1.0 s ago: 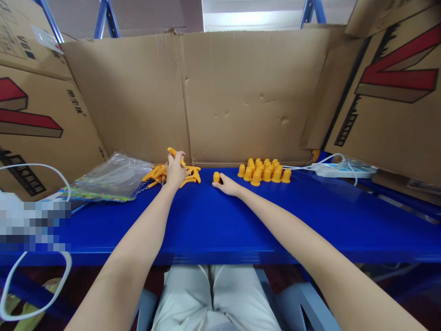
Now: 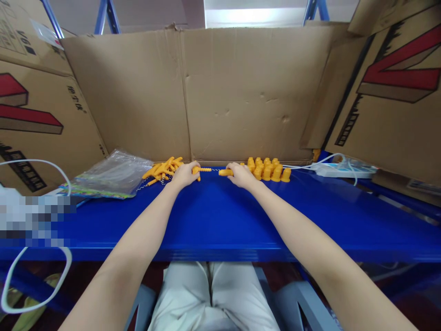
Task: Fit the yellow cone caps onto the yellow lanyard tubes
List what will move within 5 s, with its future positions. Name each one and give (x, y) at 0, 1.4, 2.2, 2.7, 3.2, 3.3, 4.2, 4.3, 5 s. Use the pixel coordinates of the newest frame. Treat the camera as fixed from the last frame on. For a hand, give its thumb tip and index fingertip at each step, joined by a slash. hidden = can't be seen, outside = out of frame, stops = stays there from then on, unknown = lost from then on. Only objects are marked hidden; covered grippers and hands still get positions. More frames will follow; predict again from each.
left hand: (197, 173)/(199, 168) (204, 178)/(205, 175) stops
right hand: (229, 175)/(225, 171) (224, 176)/(220, 172) (223, 178)/(218, 173) (223, 179)/(220, 173) (222, 178)/(226, 172) (221, 170)/(227, 177) (224, 168)/(229, 178) stops

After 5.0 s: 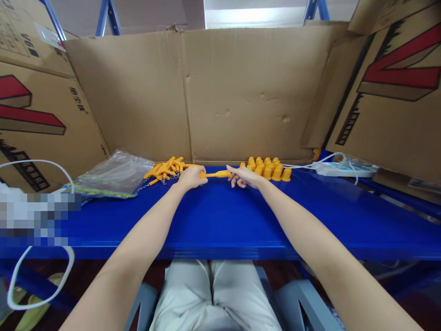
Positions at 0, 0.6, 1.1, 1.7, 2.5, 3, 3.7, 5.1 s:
right hand: (225, 165)/(228, 179) (222, 175)/(224, 169) (224, 168)/(227, 176) (222, 174)/(223, 171) stops

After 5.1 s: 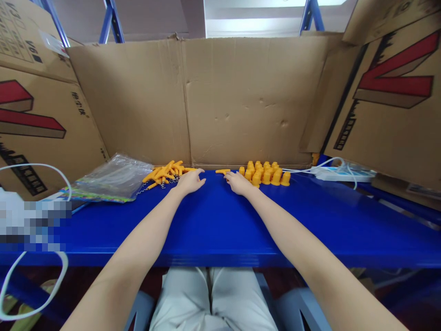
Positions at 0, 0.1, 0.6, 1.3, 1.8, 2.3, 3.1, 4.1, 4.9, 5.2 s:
yellow T-handle corkscrew tube: hidden (227, 170) (238, 169) stops
yellow cone cap: hidden (230, 176) (235, 175) (242, 174) hidden hidden hidden hidden hidden hidden
yellow T-handle corkscrew tube: hidden hidden hidden (195, 174) (195, 174) (192, 174) (195, 164) (200, 168) (208, 181) (207, 180)
yellow cone cap: hidden hidden hidden (258, 183) (237, 182) (229, 181) (222, 180) stops
left hand: (205, 180)/(204, 173) (204, 180)/(204, 173) (205, 181)/(205, 174) (194, 179)/(196, 177) (193, 178)/(189, 174) (194, 178)/(194, 178) (199, 160)/(196, 162) (201, 167)/(200, 163) (206, 187)/(205, 181) (206, 186)/(204, 180)

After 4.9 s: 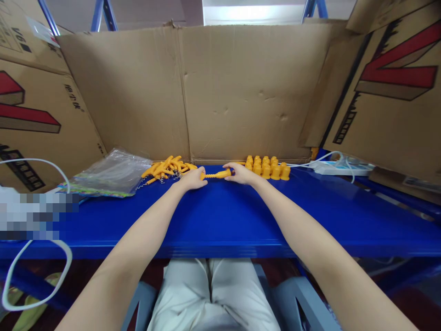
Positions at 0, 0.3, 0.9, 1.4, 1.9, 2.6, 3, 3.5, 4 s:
yellow T-handle corkscrew tube: (207, 176) (205, 174) (207, 175) (206, 174) (207, 173) (208, 170) (216, 162) (231, 162) (231, 162)
yellow cone cap: (223, 174) (221, 173) (223, 173) (222, 171) (221, 172) (224, 167) (222, 169) (234, 169) (234, 169)
left hand: (205, 182)/(204, 176) (205, 181)/(203, 175) (208, 181)/(205, 175) (208, 179)/(204, 174) (208, 179)/(204, 174) (209, 179)/(206, 162) (207, 178)/(206, 175) (207, 179)/(207, 180) (207, 179)/(206, 181)
right hand: (225, 179)/(221, 169) (223, 174)/(228, 173) (226, 162)/(230, 178) (223, 171)/(224, 167) (223, 170)/(221, 172) (224, 165)/(226, 162) (225, 172)/(216, 172) (236, 170)/(228, 170) (234, 170)/(231, 169)

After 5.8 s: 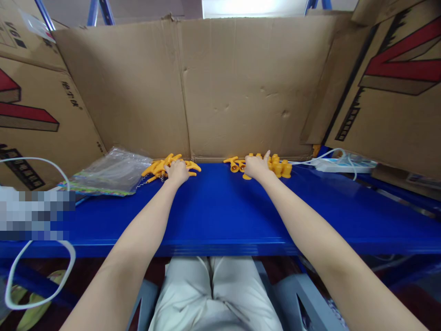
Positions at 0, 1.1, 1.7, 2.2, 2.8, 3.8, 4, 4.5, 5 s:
yellow T-handle corkscrew tube: (192, 166) (196, 164) (200, 164) (199, 164) (207, 171) stops
yellow cone cap: (247, 175) (227, 172) (220, 174) (223, 170) stops
left hand: (192, 169)/(190, 169) (200, 161)/(200, 162) (197, 159)/(198, 155) (194, 158)/(197, 155) (207, 176)/(207, 169) (203, 177)/(203, 173) (203, 177)/(203, 172) (204, 178)/(204, 173) (207, 178)/(204, 174)
right hand: (248, 167)/(246, 164) (230, 178)/(228, 172) (222, 177)/(216, 173) (225, 175)/(220, 169) (226, 171)/(220, 165) (225, 171)/(225, 169) (225, 167)/(227, 171) (225, 159)/(228, 173) (224, 163)/(227, 174)

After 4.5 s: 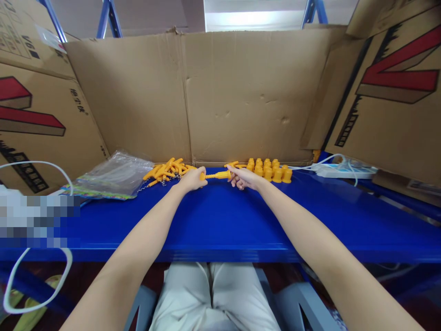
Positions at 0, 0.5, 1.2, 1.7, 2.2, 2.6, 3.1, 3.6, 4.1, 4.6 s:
yellow T-handle corkscrew tube: (207, 177) (207, 177) (207, 177) (207, 175) (228, 156) (228, 164) (222, 165) stops
yellow cone cap: (224, 175) (224, 175) (222, 176) (223, 173) (235, 163) (228, 170) stops
yellow cone cap: (258, 173) (258, 173) (258, 173) (258, 173) (258, 173) (258, 173) (257, 174) (256, 175) (238, 177) (232, 176)
left hand: (204, 182)/(204, 178) (208, 182)/(205, 178) (209, 182)/(204, 178) (208, 181)/(207, 173) (207, 179)/(207, 172) (207, 180)/(207, 176) (207, 180)/(208, 178) (190, 179)/(185, 172) (193, 179)/(189, 173) unknown
right hand: (226, 163)/(229, 177) (224, 168)/(227, 179) (226, 174)/(224, 175) (227, 172)/(227, 170) (232, 167)/(230, 158) (231, 173)/(221, 166) (245, 166)/(242, 160) (248, 172)/(248, 168) (235, 170)/(234, 168) (228, 181)/(230, 177)

